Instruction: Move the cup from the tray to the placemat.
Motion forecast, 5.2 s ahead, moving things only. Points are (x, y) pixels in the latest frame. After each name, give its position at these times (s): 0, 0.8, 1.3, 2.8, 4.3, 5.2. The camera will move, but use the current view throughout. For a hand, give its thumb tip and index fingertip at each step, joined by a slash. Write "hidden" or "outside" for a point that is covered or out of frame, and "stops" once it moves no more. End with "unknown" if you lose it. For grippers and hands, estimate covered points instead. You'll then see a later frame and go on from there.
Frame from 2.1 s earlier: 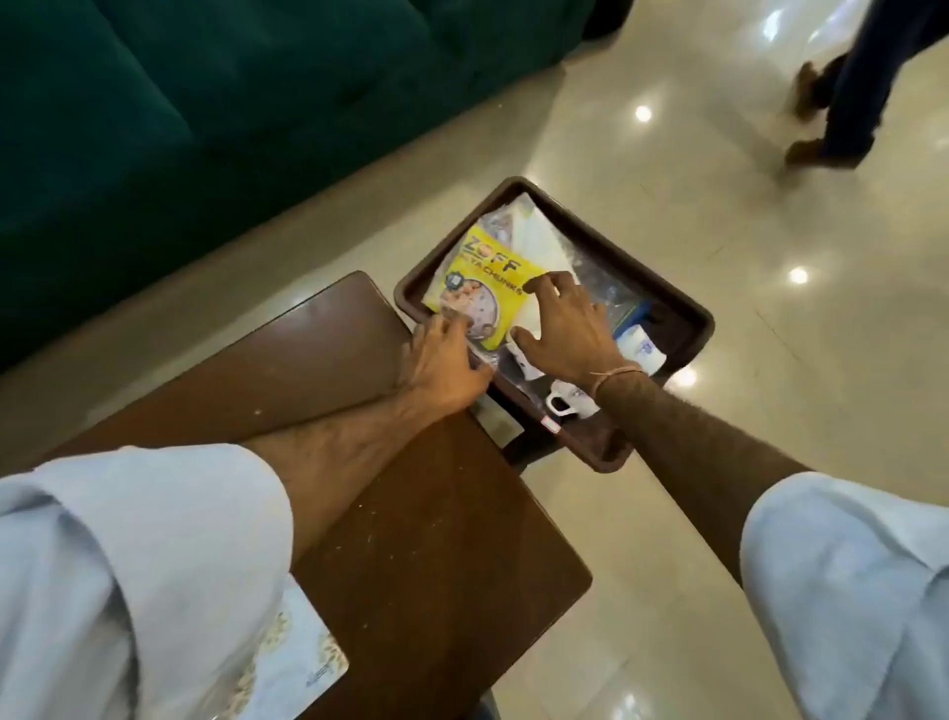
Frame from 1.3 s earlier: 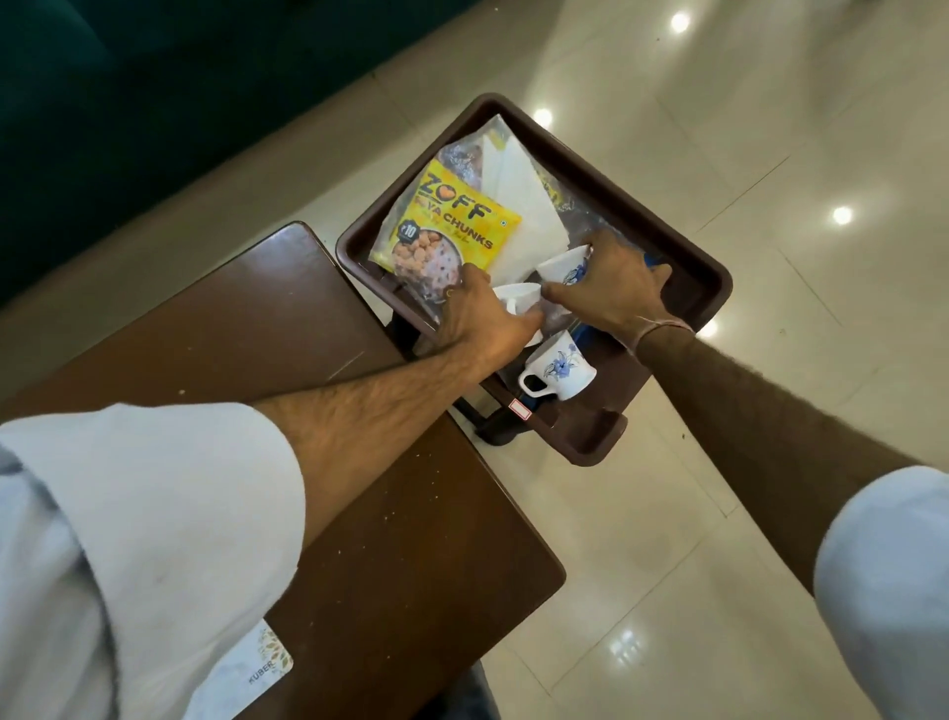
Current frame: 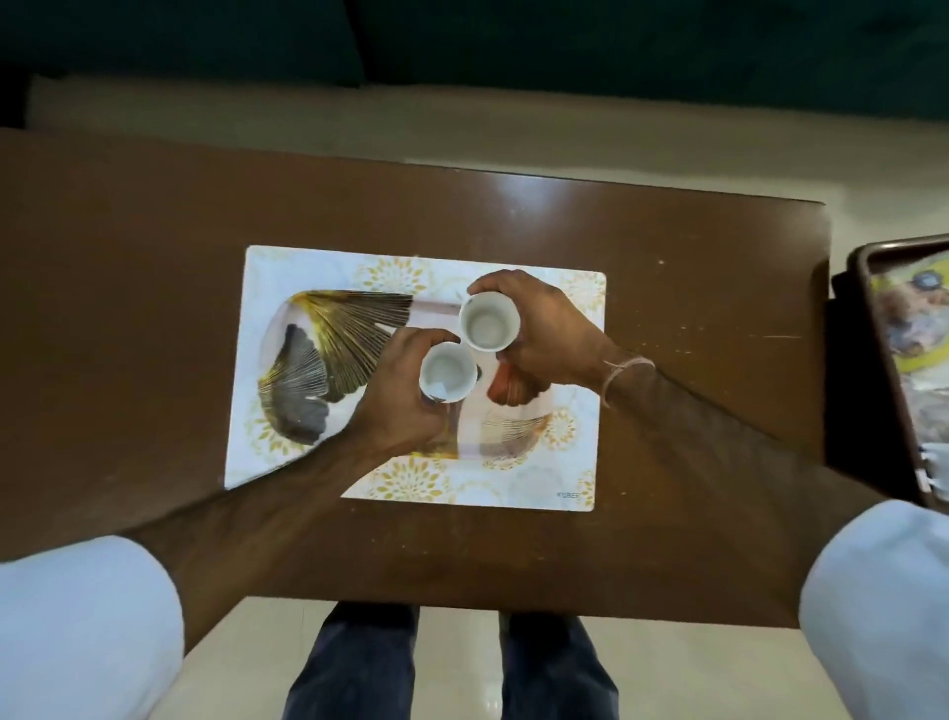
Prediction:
white cup with blue print: (449, 371) (364, 396) (378, 405) (378, 405) (378, 405) (363, 400)
white cup with blue print: (489, 321) (376, 341) hidden hidden (372, 362) (382, 340)
white cup with blue print: hidden hidden hidden outside (463, 348) (447, 348)
white cup with blue print: hidden hidden hidden outside (476, 409) (433, 409)
left hand: (454, 395)/(452, 345) (362, 433)/(344, 364) (459, 335)/(445, 281) outside (437, 360)/(498, 347) (368, 386)/(373, 348)
right hand: (492, 355)/(479, 290) (386, 359)/(352, 317) (515, 321)/(501, 260) outside (449, 435)/(490, 375) (444, 403)/(444, 358)

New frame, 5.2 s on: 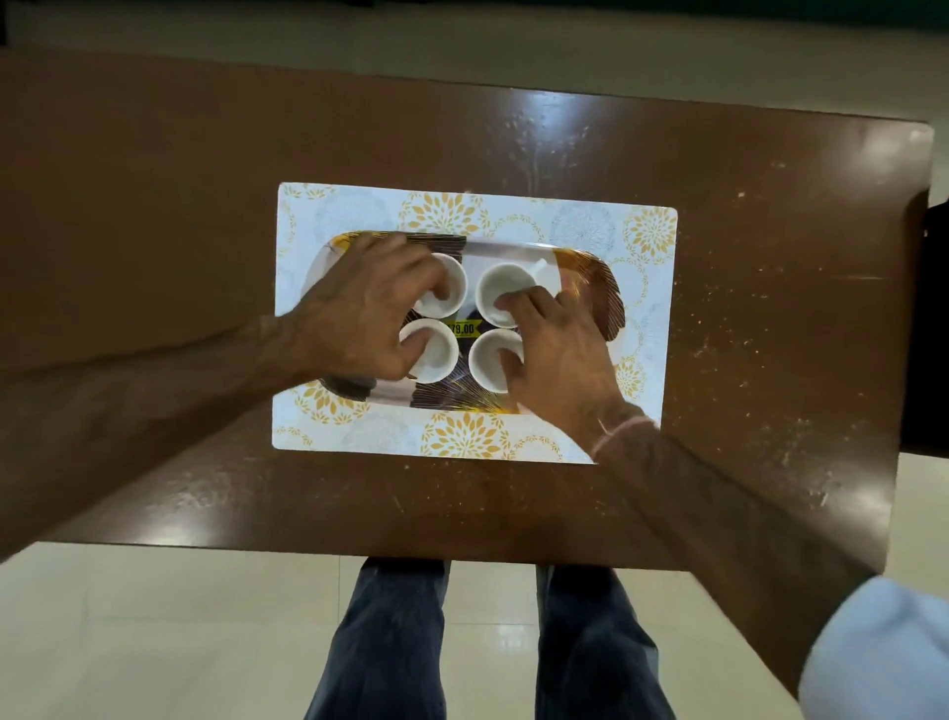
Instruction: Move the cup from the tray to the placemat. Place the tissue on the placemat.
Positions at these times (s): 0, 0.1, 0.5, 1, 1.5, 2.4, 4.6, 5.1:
left hand: (428, 337)/(432, 294) (427, 355)/(426, 304) (444, 330)/(443, 307) (496, 300)/(487, 240) (748, 276)/(762, 205) outside outside outside
right hand: (508, 355)/(506, 305) (503, 344)/(501, 302) (493, 338)/(496, 314) (531, 308)/(554, 263) (817, 285)/(848, 238) outside unknown

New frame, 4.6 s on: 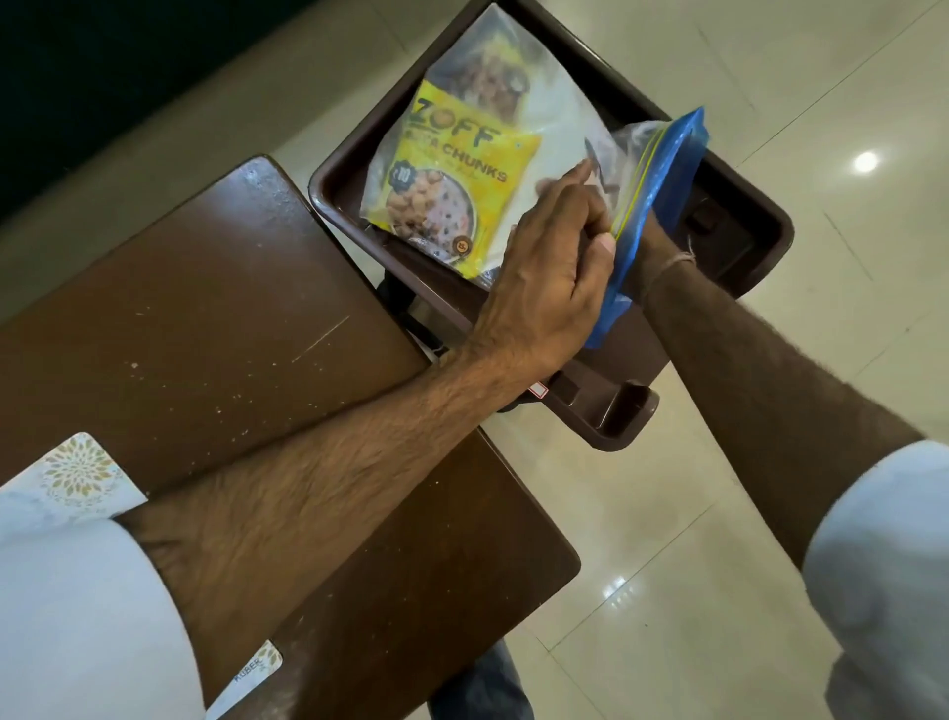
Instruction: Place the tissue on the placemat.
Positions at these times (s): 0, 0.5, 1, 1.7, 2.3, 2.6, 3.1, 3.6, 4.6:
folded white tissue: hidden (750, 312) (582, 417) (292, 608) outside (165, 712) (139, 673) (125, 697) (147, 687)
clear zip bag with blue seal: (534, 171) (544, 191) stops
left hand: (592, 240)/(590, 238) (595, 264)/(590, 257) (538, 481)/(501, 426) (255, 693)/(251, 632) outside outside/(78, 709) outside outside outside

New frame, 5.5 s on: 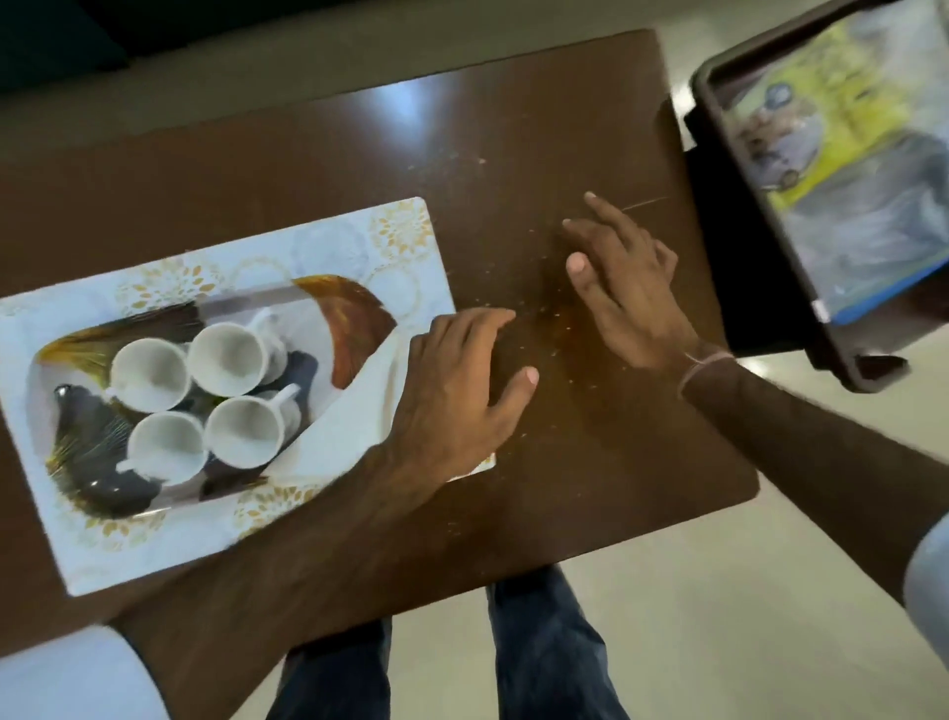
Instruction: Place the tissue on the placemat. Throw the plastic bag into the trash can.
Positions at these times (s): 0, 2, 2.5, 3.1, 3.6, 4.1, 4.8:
clear zip bag with blue seal: (857, 171) (816, 208) (723, 129) (692, 127) (744, 83) hidden hidden
yellow Zoff soya chunks packet: (808, 116) hidden (864, 281) (863, 282) (863, 282) (863, 282) hidden
left hand: (535, 366)/(512, 314) (854, 93)/(852, 109) outside/(756, 7) (693, 100)/(663, 126) (722, 39)/(703, 33) unknown

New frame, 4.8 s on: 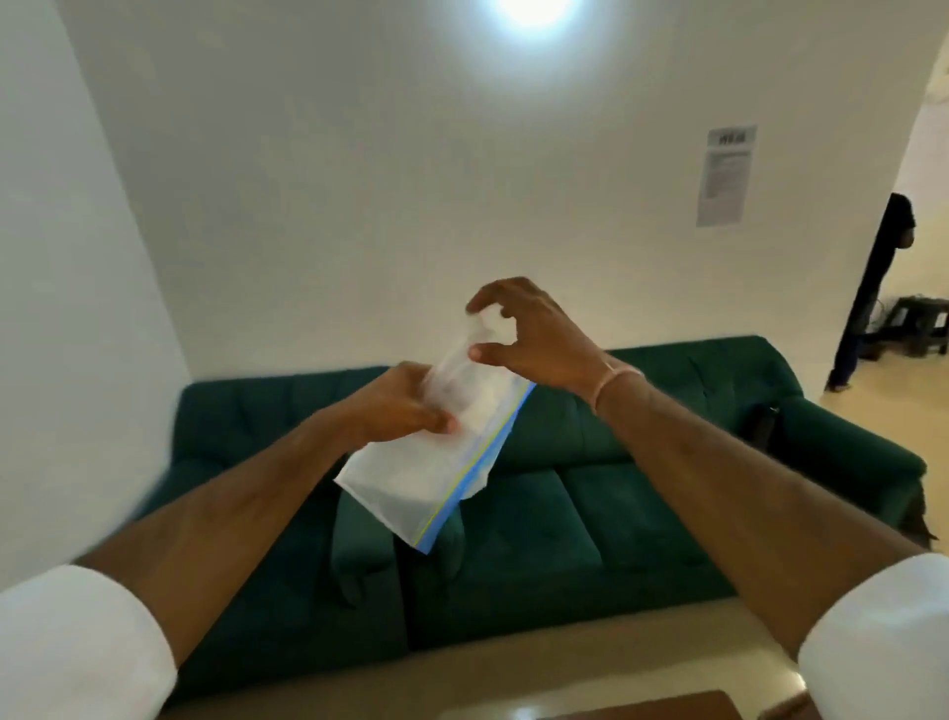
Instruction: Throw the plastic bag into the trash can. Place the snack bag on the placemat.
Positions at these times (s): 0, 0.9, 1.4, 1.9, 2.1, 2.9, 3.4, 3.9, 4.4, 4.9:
clear zip bag with blue seal: (437, 438) (118, 580) outside outside outside outside outside outside outside hidden
left hand: (457, 431)/(460, 411) (5, 585)/(27, 570) outside outside outside outside outside outside (191, 447)/(176, 415) (509, 532)/(493, 498)
right hand: (469, 358)/(470, 311) (166, 535)/(150, 536) outside outside outside outside outside outside (251, 432)/(250, 404) (595, 527)/(592, 489)

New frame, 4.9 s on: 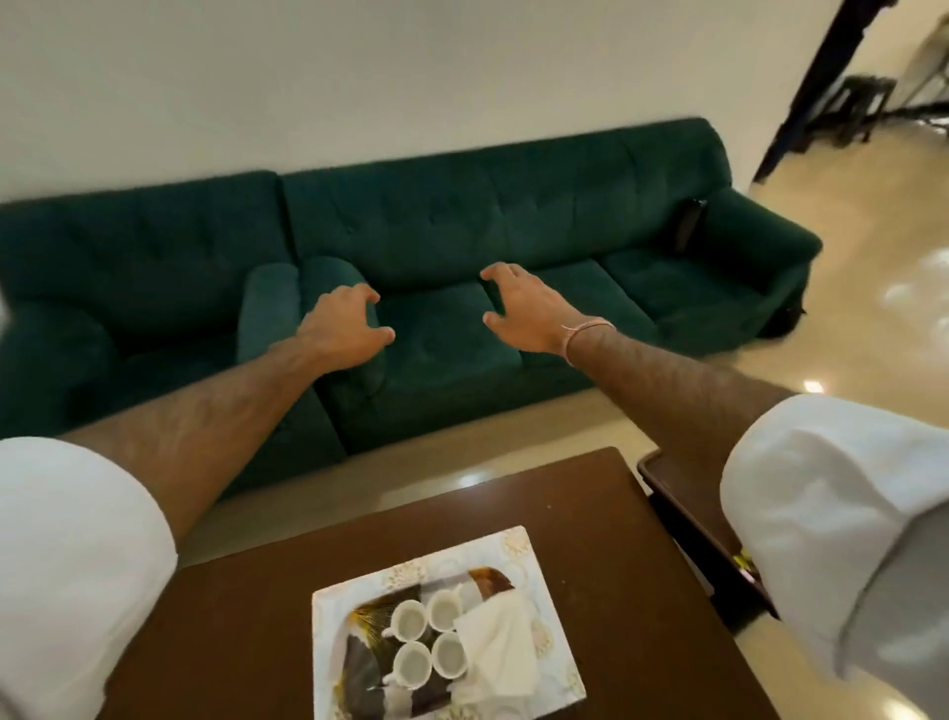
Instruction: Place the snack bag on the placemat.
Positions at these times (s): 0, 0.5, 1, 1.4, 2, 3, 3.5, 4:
yellow Zoff soya chunks packet: hidden (802, 529) (802, 533) (788, 539) (664, 461) (356, 634) (348, 668) (361, 656)
yellow Zoff soya chunks packet: hidden (835, 483) (814, 507) (806, 511) (719, 457) (508, 612) (494, 633) (484, 625)
left hand: (391, 333)/(372, 299) (655, 420)/(642, 395) (782, 541)/(758, 531) (781, 555)/(762, 540) (645, 480)/(635, 473) (344, 648)/(347, 653) (338, 677)/(331, 678) (360, 667)/(352, 617)
right hand: (489, 317)/(488, 277) (710, 429)/(707, 405) (818, 530)/(837, 529) (801, 516)/(822, 538) (716, 471)/(720, 446) (506, 592)/(504, 587) (487, 615)/(491, 598) (480, 629)/(475, 600)

